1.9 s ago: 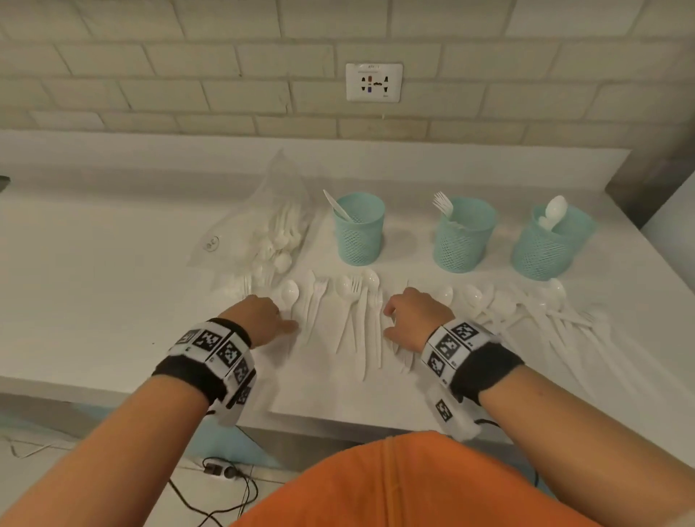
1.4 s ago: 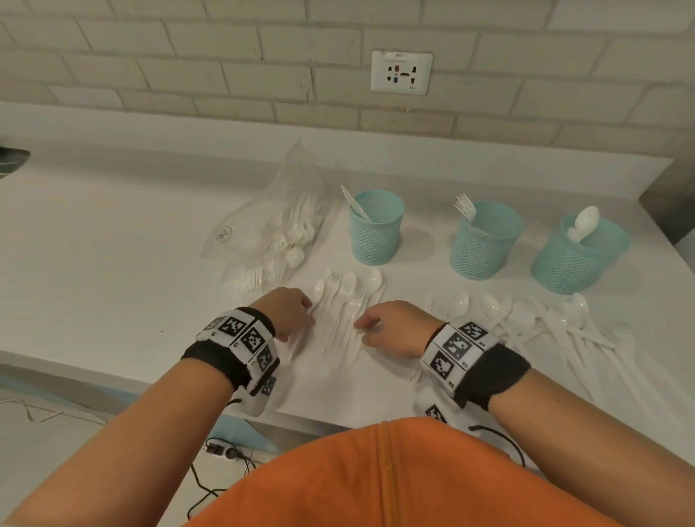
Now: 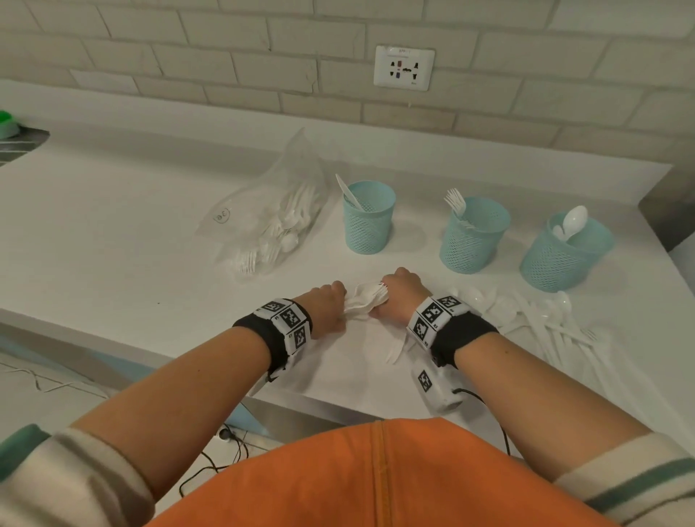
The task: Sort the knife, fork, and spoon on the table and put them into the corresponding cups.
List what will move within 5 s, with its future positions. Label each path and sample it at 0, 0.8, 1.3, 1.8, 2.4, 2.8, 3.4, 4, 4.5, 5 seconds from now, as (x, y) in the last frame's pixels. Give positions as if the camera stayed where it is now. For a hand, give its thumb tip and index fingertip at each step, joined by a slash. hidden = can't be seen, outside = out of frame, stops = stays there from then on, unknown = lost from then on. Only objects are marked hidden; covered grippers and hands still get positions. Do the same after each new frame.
bunch of white plastic cutlery: (363, 299) (355, 209) (344, 188) (329, 159) (348, 148) (347, 157) (378, 153) (445, 158) (455, 163) (470, 164)
white plastic knives: hidden (381, 206) (390, 195) (394, 170) (385, 182) (380, 190) stops
white plastic fork: hidden hidden hidden hidden hidden (412, 153) (432, 170) (537, 168) hidden hidden
left hand: (344, 321)/(337, 297) (373, 230)/(377, 244) (362, 206)/(373, 219) (340, 179)/(345, 182) (358, 172)/(361, 183) (361, 184)/(363, 187) (381, 176)/(390, 196) (439, 172)/(441, 197) (445, 181)/(444, 190) (452, 192)/(456, 176)
right hand: (369, 305)/(384, 291) (373, 201)/(379, 210) (396, 180)/(386, 191) (394, 158)/(391, 166) (365, 155)/(373, 155) (393, 138)/(403, 128) (452, 136)/(463, 130) (513, 152)/(518, 153) (496, 183)/(495, 163) (476, 155)/(475, 168)

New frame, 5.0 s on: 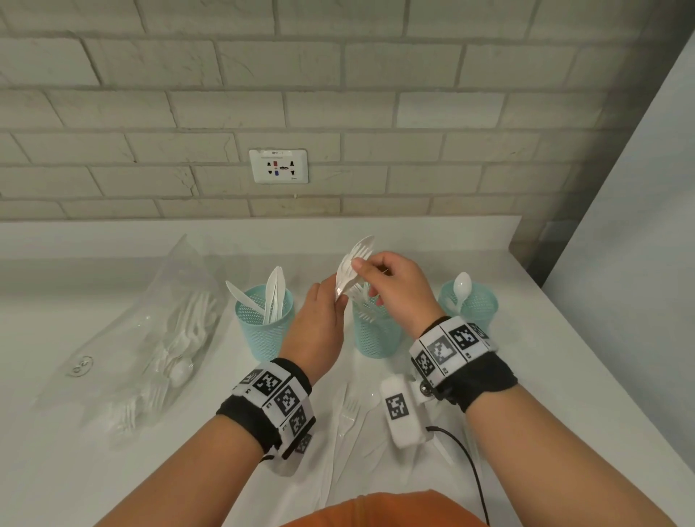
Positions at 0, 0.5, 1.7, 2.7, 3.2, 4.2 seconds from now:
bunch of white plastic cutlery: (351, 269) (338, 269) (498, 245) hidden hidden hidden
bunch of white plastic cutlery: (356, 426) (356, 426) (356, 426) (382, 422) (378, 421) (373, 417)
white plastic fork: (358, 261) (397, 278) hidden hidden hidden hidden
left hand: (343, 294)/(344, 274) (336, 291)/(345, 287) (392, 346)/(389, 348) (353, 454)/(322, 425) (384, 436)/(333, 451) (345, 435)/(330, 405)
right hand: (354, 258)/(358, 270) (401, 261)/(399, 259) (486, 248)/(488, 258) (417, 439)/(418, 406) (415, 433)/(399, 407) (399, 423)/(391, 402)

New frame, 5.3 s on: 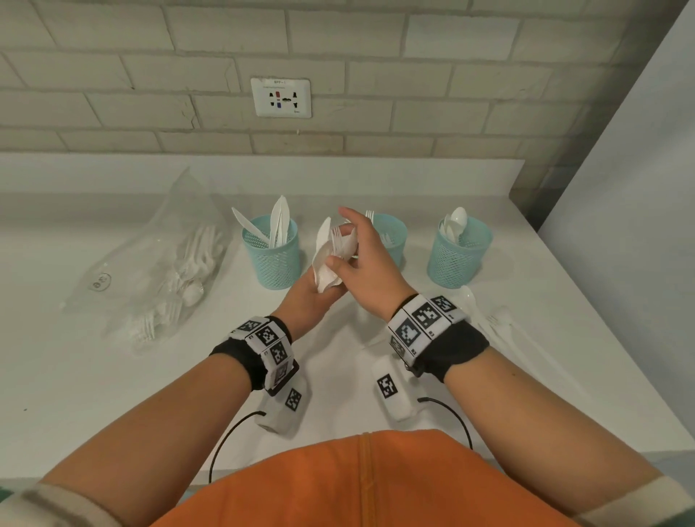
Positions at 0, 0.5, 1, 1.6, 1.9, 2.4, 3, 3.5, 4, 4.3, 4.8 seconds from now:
bunch of white plastic cutlery: (330, 256) (321, 268) (300, 250) (242, 217) (249, 220) (241, 216) (236, 211) (264, 213) (292, 203) (314, 208) (319, 190)
white plastic fork: hidden hidden hidden hidden hidden (261, 191) (244, 193) (278, 175) (311, 191) (344, 183) (393, 201)
left hand: (345, 279)/(349, 271) (340, 286)/(345, 294) (315, 263)/(318, 265) (261, 232)/(269, 229) (267, 230)/(272, 222) (259, 217)/(276, 228) (250, 219)/(260, 224) (282, 215)/(288, 221) (303, 219)/(301, 205) (332, 221)/(325, 225) (325, 230)/(332, 217)
right hand: (327, 257)/(338, 209) (315, 234)/(311, 234) (298, 190)/(312, 207) (288, 184)/(282, 186) (263, 174)/(262, 179) (273, 178)/(267, 175) (290, 181)/(280, 182) (273, 169)/(278, 176) (288, 204)/(302, 200) (329, 179)/(332, 179) (404, 183)/(392, 178)

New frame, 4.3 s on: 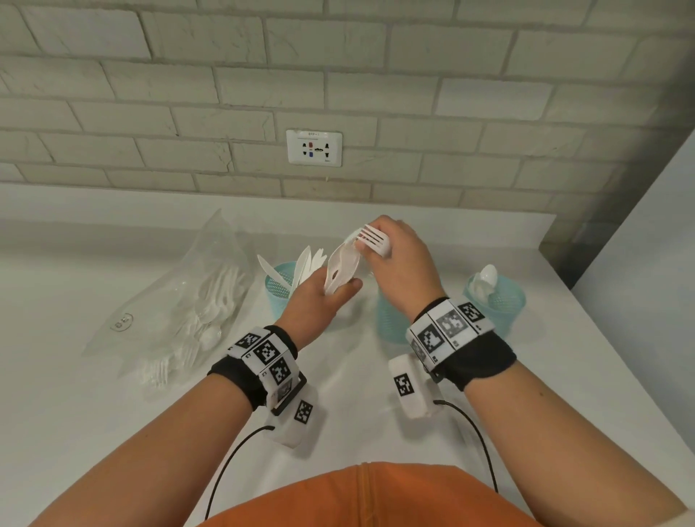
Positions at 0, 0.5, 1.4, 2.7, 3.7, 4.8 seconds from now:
bunch of white plastic cutlery: (341, 267) (347, 250) (411, 254) hidden hidden hidden
bunch of white plastic cutlery: (463, 407) (463, 407) (463, 407) (463, 407) (456, 398) (427, 405)
white plastic fork: (372, 240) (421, 258) hidden (431, 284) stops
left hand: (358, 278)/(350, 281) (351, 288)/(358, 272) (389, 270)/(408, 287) (428, 409)/(402, 400) (419, 434)/(416, 409) (397, 421)/(388, 387)
right hand: (358, 239)/(362, 239) (435, 243)/(422, 237) (431, 260)/(420, 254) (505, 279)/(525, 269) (454, 418)/(462, 385) (443, 404)/(453, 403)

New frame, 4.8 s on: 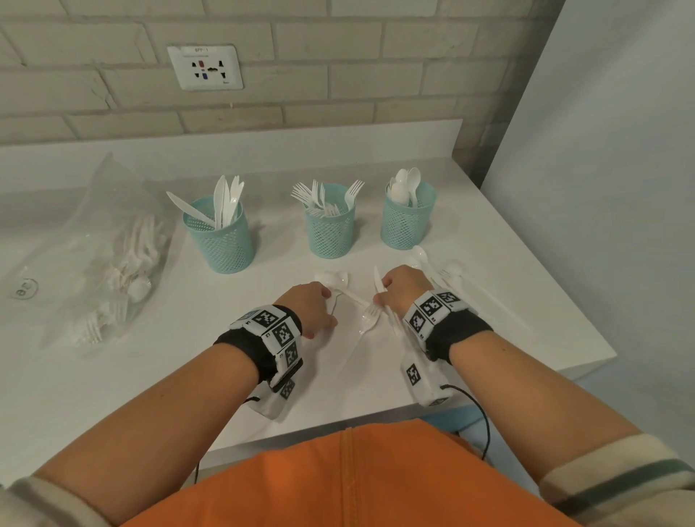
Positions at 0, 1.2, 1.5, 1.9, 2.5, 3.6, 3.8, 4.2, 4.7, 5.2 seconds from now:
bunch of white plastic cutlery: (364, 302) (396, 297) (383, 295) (363, 296) (356, 290) (359, 283) (362, 283) (360, 288) (359, 290) (346, 245)
left hand: (338, 319)/(328, 296) (347, 300)/(333, 311) (308, 279)/(304, 285) (320, 295)/(315, 286) (380, 313)/(315, 295) (347, 315)/(330, 284) (347, 314)/(335, 282) (349, 317)/(339, 292) (348, 317)/(341, 295) (338, 279)/(329, 262)
right hand: (377, 297)/(385, 296) (457, 267)/(452, 258) (457, 297)/(462, 267) (404, 311)/(390, 288) (391, 271)/(395, 255) (374, 305)/(373, 266) (371, 302)/(372, 270) (363, 309)/(363, 287) (369, 314)/(367, 292) (349, 248)/(367, 226)

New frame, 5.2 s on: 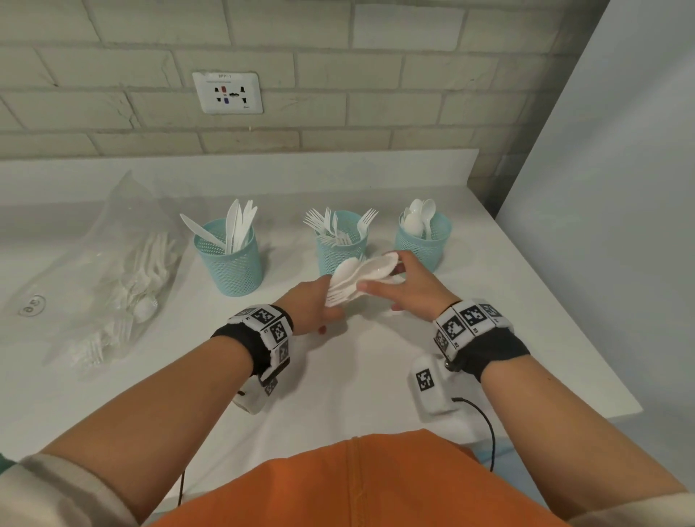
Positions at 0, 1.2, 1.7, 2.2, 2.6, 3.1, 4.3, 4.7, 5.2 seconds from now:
bunch of white plastic cutlery: (356, 277) (282, 260) (273, 265) (220, 249) (192, 237) (165, 217) (176, 215) (189, 214) (193, 212)
white plastic knives: hidden hidden hidden hidden (229, 237) (221, 226) hidden hidden hidden
left hand: (346, 310)/(338, 291) (312, 279)/(305, 254) (301, 288)/(303, 273) (261, 269)/(265, 265) (207, 233)/(231, 250) (191, 226)/(217, 244) (172, 205)/(223, 230) (187, 208)/(222, 237) (194, 211)/(223, 243)
right hand: (359, 281)/(379, 257) (277, 258)/(286, 208) (293, 242)/(275, 232) (240, 226)/(235, 231) (235, 203)/(233, 216) (218, 181)/(214, 192) (190, 205)/(189, 161) (211, 204)/(204, 159) (208, 195)/(206, 189)

